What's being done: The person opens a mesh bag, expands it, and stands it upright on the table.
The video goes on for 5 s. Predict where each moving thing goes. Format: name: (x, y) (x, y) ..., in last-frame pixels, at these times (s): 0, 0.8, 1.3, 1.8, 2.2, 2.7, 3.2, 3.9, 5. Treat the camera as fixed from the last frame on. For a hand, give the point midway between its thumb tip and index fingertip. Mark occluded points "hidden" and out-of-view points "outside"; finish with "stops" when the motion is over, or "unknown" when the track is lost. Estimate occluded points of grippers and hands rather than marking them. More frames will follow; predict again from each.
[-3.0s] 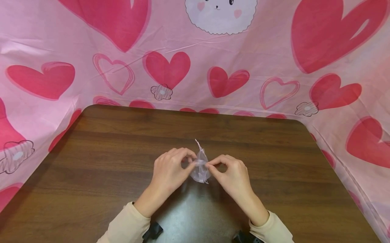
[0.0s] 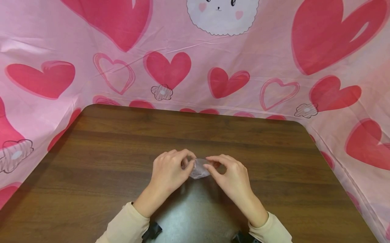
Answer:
left hand: (193, 161) (198, 166) (199, 167) (193, 164) (192, 163) (201, 168) (199, 168) (191, 161) (198, 164)

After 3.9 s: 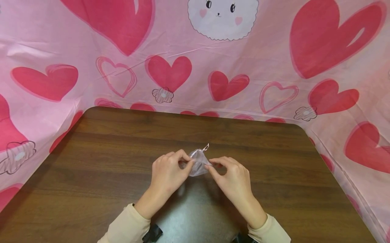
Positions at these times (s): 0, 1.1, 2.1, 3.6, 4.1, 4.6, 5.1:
small sheer mesh drawstring bag: (198, 163) (201, 168) (200, 167) (201, 172) (198, 166) (202, 166) (202, 176)
left hand: (191, 163) (198, 166) (191, 162) (196, 164) (191, 159) (197, 166) (199, 169)

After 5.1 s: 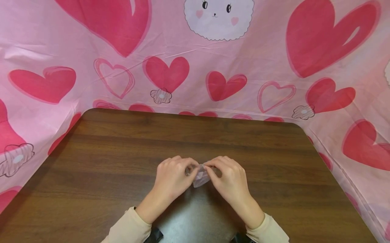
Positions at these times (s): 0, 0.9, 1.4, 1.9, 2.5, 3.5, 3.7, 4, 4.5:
small sheer mesh drawstring bag: (200, 175) (201, 165) (201, 165) (208, 167) (209, 163) (202, 166) (200, 167) stops
left hand: (197, 169) (192, 162) (191, 160) (200, 168) (203, 175) (190, 161) (189, 163) (188, 165) (187, 161)
right hand: (205, 168) (211, 164) (212, 161) (217, 156) (220, 156) (213, 160) (212, 161) (209, 164) (208, 162)

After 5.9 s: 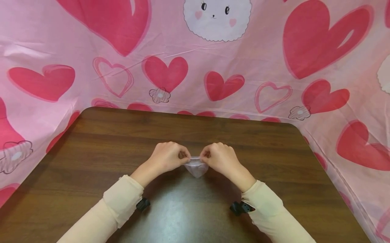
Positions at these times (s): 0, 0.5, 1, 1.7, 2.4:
right hand: (201, 160) (199, 158) (199, 152) (205, 161) (205, 156)

